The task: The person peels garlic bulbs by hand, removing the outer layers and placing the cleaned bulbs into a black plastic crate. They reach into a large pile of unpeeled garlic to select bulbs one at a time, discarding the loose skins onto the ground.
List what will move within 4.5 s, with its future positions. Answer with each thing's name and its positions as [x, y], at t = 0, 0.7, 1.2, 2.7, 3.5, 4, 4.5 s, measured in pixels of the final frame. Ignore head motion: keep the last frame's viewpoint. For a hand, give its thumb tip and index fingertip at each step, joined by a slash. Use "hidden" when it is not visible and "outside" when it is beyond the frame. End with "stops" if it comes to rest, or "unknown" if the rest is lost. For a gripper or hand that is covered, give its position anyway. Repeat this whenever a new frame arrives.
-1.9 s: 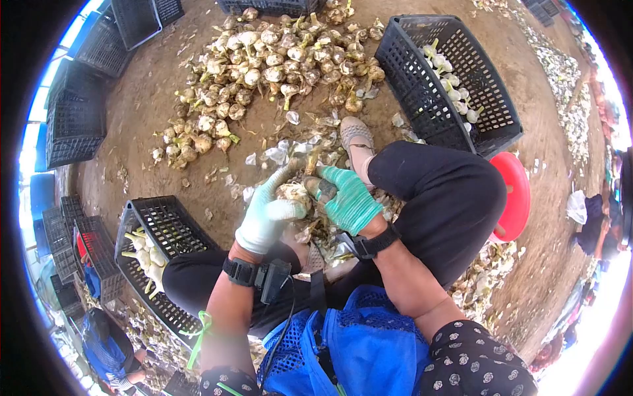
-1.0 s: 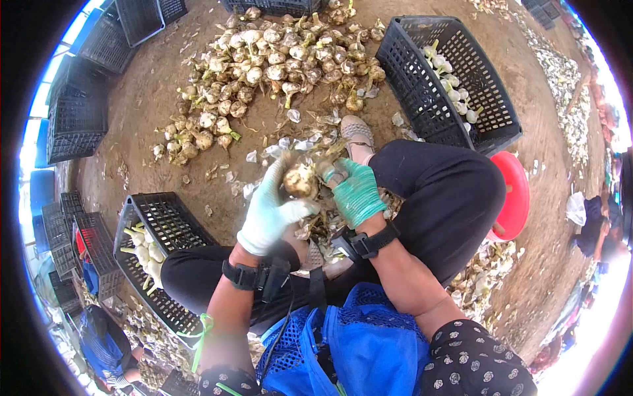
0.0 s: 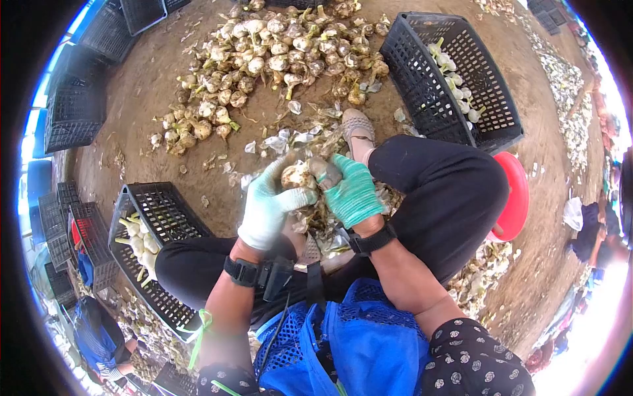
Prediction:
garlic bulb: [298, 178] [292, 184] [281, 186] [272, 190] [271, 209] [281, 211] [264, 199]
left hand: [308, 190]/[295, 157] [271, 172]/[295, 162] [256, 181]/[275, 168] [247, 193]/[263, 169] [254, 197]/[266, 181] [274, 205]/[279, 177] [241, 182]/[247, 173]
right hand: [318, 179]/[324, 163] [327, 173]/[326, 160] [322, 196]/[319, 176] [285, 216]/[290, 166] [306, 201]/[299, 168] [302, 204]/[304, 192] [317, 203]/[314, 192]

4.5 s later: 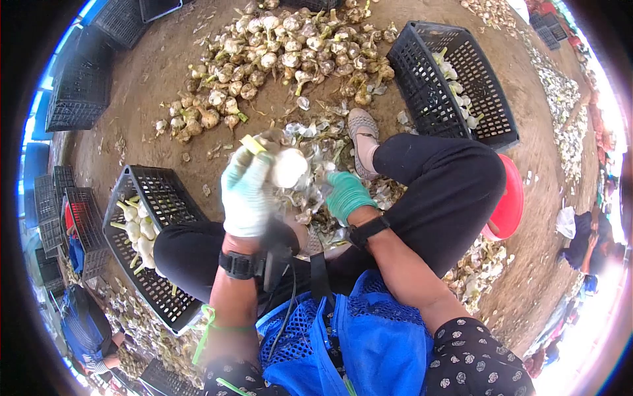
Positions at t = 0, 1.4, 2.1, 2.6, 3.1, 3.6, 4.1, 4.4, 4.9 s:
garlic bulb: [289, 168] [276, 171] [255, 168] [272, 178] [284, 170] [417, 38] hidden hidden hidden
garlic bulb: [231, 121] [231, 121] [231, 121] [231, 121] [231, 121] [231, 121] [268, 110] [319, 132] [322, 155]
left hand: [266, 152]/[272, 145] [259, 143]/[272, 144] [225, 143]/[242, 142] [249, 146]/[268, 148] [254, 141]/[272, 138] [237, 116]/[224, 122] [265, 114]/[269, 105] [324, 144]/[324, 117] [322, 166]/[320, 142]
right hand: [327, 190]/[324, 179] [297, 174]/[301, 156] [297, 175]/[294, 155] [302, 185]/[298, 174] [283, 191]/[290, 143] [368, 96]/[363, 101] [323, 120]/[315, 115] [332, 134]/[332, 131] [336, 157]/[334, 156]

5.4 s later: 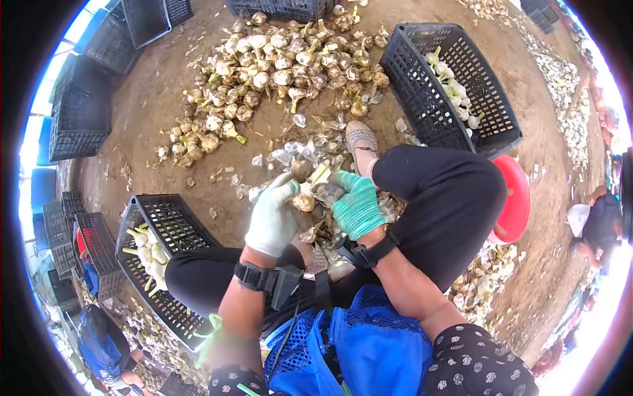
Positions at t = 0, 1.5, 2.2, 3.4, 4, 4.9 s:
garlic bulb: [304, 200] [293, 201] [301, 212] [292, 216] [297, 221] [293, 197]
left hand: [292, 183]/[299, 168] [299, 210]/[293, 180] [292, 200]/[298, 186] [290, 219]/[288, 177] [291, 228]/[295, 180] [280, 196]/[282, 184]
right hand: [330, 193]/[326, 178] [316, 208]/[316, 200] [319, 216]/[317, 209] [309, 206]/[308, 188] [313, 206]/[311, 197] [324, 186]/[323, 177]

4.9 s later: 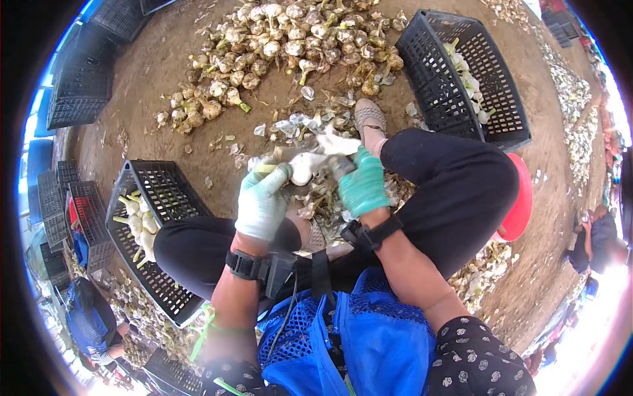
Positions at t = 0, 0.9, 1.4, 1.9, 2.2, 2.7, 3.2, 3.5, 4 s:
garlic bulb: [301, 169] [297, 142] [437, 30] hidden hidden hidden hidden hidden hidden
garlic bulb with green stem: [233, 97] [233, 97] [233, 97] hidden hidden hidden [185, 136] [233, 123] [308, 133]
left hand: [286, 168]/[288, 156] [287, 146]/[290, 134] [239, 106]/[238, 92] [241, 108]/[245, 100] [231, 121]/[230, 117] [208, 132]/[198, 119] [194, 140]/[186, 137] [224, 108]/[232, 115] [320, 153]/[304, 99]
right hand: [334, 162]/[333, 152] [328, 133]/[323, 125] [413, 89]/[404, 76] [318, 129]/[317, 119] [313, 137]/[314, 130] [308, 138]/[303, 134] [294, 142]/[293, 136] [291, 134]/[296, 124] [335, 124]/[332, 119]

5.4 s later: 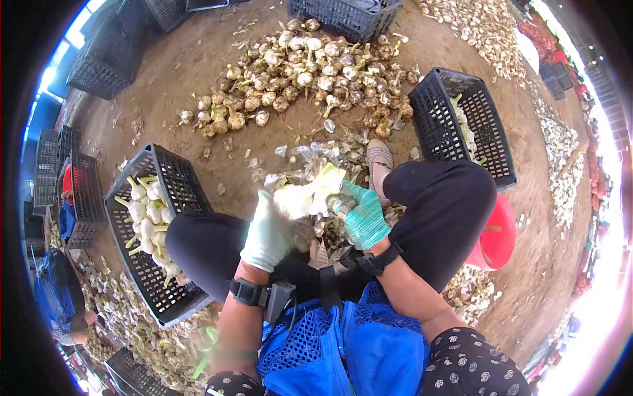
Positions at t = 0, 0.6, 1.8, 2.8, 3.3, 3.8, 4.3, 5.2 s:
garlic bulb with green stem: [294, 201] [288, 199] [304, 191] [309, 177] [301, 167] [424, 126] [423, 74] hidden
garlic bulb: [262, 118] [262, 118] [262, 118] [262, 118] [262, 118] [262, 118] [266, 121] [350, 168]
left hand: [280, 200]/[298, 186] [288, 215]/[289, 187] [290, 169]/[298, 166] [308, 160]/[314, 159] [333, 173]/[311, 161] [311, 120]/[315, 122] [271, 117]/[265, 112] [360, 177]/[356, 150]
right hand: [333, 202]/[331, 186] [337, 202]/[336, 195] [350, 187]/[349, 178] [340, 181]/[344, 163] [358, 185]/[356, 172] [434, 137]/[420, 129] [357, 138]/[357, 130] [364, 170]/[365, 160]

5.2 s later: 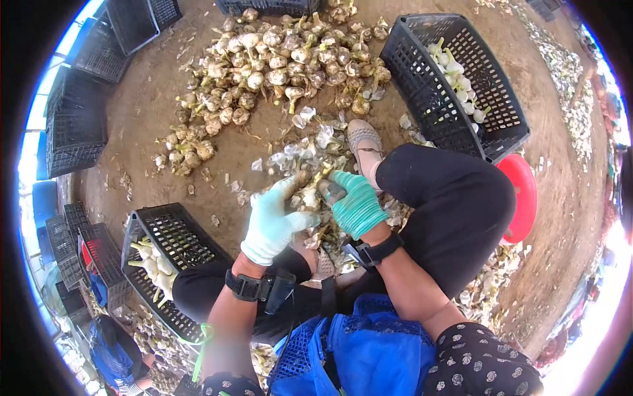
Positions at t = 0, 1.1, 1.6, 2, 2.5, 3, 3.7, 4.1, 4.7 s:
garlic bulb: [310, 196] [277, 219] [276, 228] [282, 234] [288, 237] [283, 241] [281, 234] [285, 252] [295, 244]
left hand: [313, 217]/[306, 177] [259, 220]/[278, 199] [258, 234]/[272, 215] [268, 235]/[276, 217] [303, 262]/[275, 219] [259, 245]/[289, 221] [281, 248]/[274, 224] [288, 278]/[279, 218] [290, 263]/[287, 217]
right hand: [327, 191]/[328, 177] [312, 224]/[313, 200] [305, 232]/[305, 206] [317, 219]/[311, 211] [313, 232]/[307, 211] [314, 226]/[316, 217] [324, 232]/[317, 218] [328, 219]/[325, 197] [323, 236]/[324, 215]

